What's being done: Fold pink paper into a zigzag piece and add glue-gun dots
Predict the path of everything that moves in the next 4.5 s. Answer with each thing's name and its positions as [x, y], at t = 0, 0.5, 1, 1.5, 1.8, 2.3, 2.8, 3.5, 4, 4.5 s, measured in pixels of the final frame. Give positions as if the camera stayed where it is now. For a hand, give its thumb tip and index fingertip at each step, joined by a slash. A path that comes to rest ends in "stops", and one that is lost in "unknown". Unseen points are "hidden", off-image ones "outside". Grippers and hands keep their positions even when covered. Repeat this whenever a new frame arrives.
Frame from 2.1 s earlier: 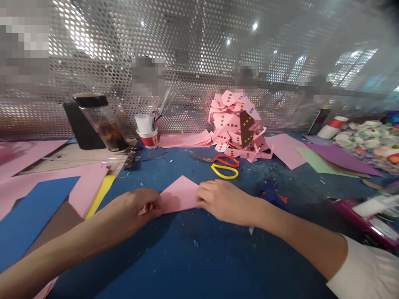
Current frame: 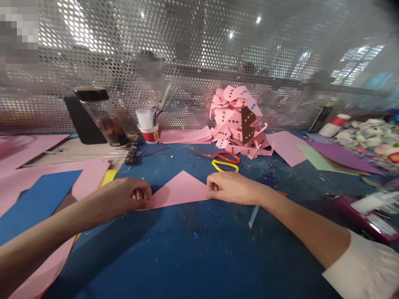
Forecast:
left hand: [149, 200]/[147, 203] [149, 201]/[145, 204] [147, 201]/[142, 206] [147, 201]/[147, 203] [143, 200]/[148, 205] [158, 200]/[164, 204] [169, 202]/[169, 205] [168, 203]/[180, 200] [168, 205]/[184, 200] [167, 205]/[186, 197]

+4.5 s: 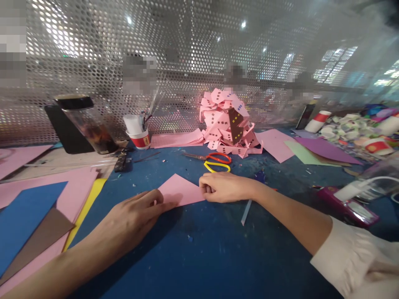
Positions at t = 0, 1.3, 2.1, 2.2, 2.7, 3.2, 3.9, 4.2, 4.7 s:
left hand: [159, 211]/[179, 201] [158, 210]/[179, 202] [159, 210]/[179, 202] [159, 210]/[179, 202] [160, 210]/[176, 208] [170, 204]/[171, 205] [173, 203]/[171, 206] [172, 203]/[170, 205] [164, 204]/[168, 203]
right hand: [209, 196]/[208, 195] [218, 193]/[208, 197] [224, 193]/[211, 196] [225, 192]/[211, 196] [192, 201]/[192, 201] [186, 200]/[190, 199] [186, 202]/[190, 197] [188, 202]/[190, 198] [193, 203]/[191, 199]

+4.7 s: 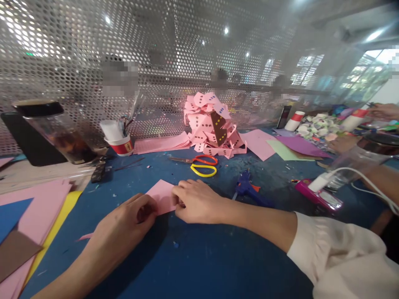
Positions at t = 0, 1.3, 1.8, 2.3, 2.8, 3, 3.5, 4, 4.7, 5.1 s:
left hand: [148, 213]/[153, 212] [135, 218]/[141, 218] [131, 219]/[139, 220] [151, 215]/[162, 216] [140, 218]/[148, 226] [132, 219]/[140, 226] [118, 222]/[123, 231] unknown
right hand: [179, 208]/[177, 204] [197, 200]/[190, 201] [191, 200]/[184, 202] [173, 208]/[170, 210] [185, 202]/[183, 208] [191, 199]/[189, 205] [197, 197]/[194, 202] [200, 196]/[197, 201] [205, 191]/[206, 197] [184, 205]/[186, 207]

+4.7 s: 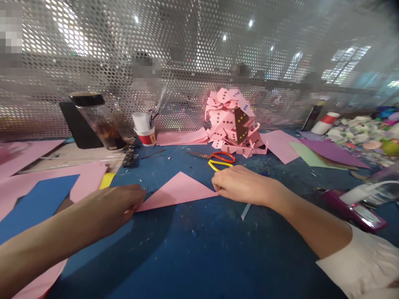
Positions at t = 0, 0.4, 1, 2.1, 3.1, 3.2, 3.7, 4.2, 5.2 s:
left hand: [126, 204]/[130, 212] [152, 207]/[154, 213] [160, 203]/[160, 209] [158, 196]/[159, 201] [152, 203]/[157, 207] [151, 203]/[157, 207] [153, 202]/[160, 205] [165, 200]/[171, 201] unknown
right hand: [223, 186]/[223, 192] [203, 197]/[204, 199] [205, 195]/[205, 200] [200, 191]/[201, 191] [206, 192]/[204, 195] [205, 192]/[203, 195] [203, 192]/[200, 195] [194, 194]/[192, 194] [194, 198]/[186, 200]

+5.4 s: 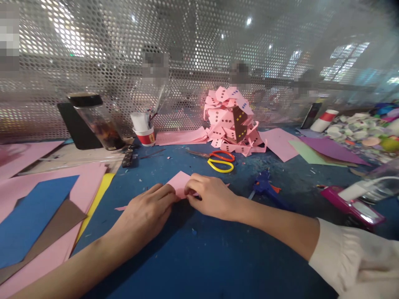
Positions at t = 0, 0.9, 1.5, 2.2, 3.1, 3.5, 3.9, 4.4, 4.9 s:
left hand: [170, 201]/[179, 203] [178, 196]/[179, 197] [170, 197]/[177, 197] [170, 198]/[183, 200] [160, 200]/[171, 201] [166, 198]/[168, 198] [163, 198]/[169, 197] [153, 201]/[164, 199] [147, 201]/[156, 200]
right hand: [192, 195]/[189, 195] [189, 196]/[187, 193] [195, 194]/[191, 194] [192, 193]/[188, 193] [202, 193]/[190, 194] [202, 193]/[190, 194] [204, 191]/[190, 194] [210, 191]/[193, 193] [214, 190]/[196, 192]

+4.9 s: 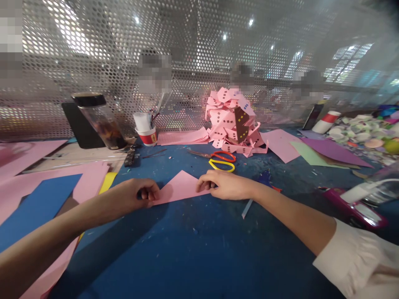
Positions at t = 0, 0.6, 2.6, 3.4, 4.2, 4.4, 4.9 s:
left hand: [149, 200]/[157, 200] [143, 202]/[152, 203] [157, 200]/[161, 208] [158, 197]/[160, 198] [151, 199]/[151, 201] [153, 199]/[150, 201] [140, 203]/[141, 207]
right hand: [216, 191]/[198, 192] [220, 189]/[199, 192] [207, 189]/[207, 194] [211, 187]/[204, 190] [214, 186]/[209, 188] [210, 188]/[208, 188] [216, 187]/[209, 190]

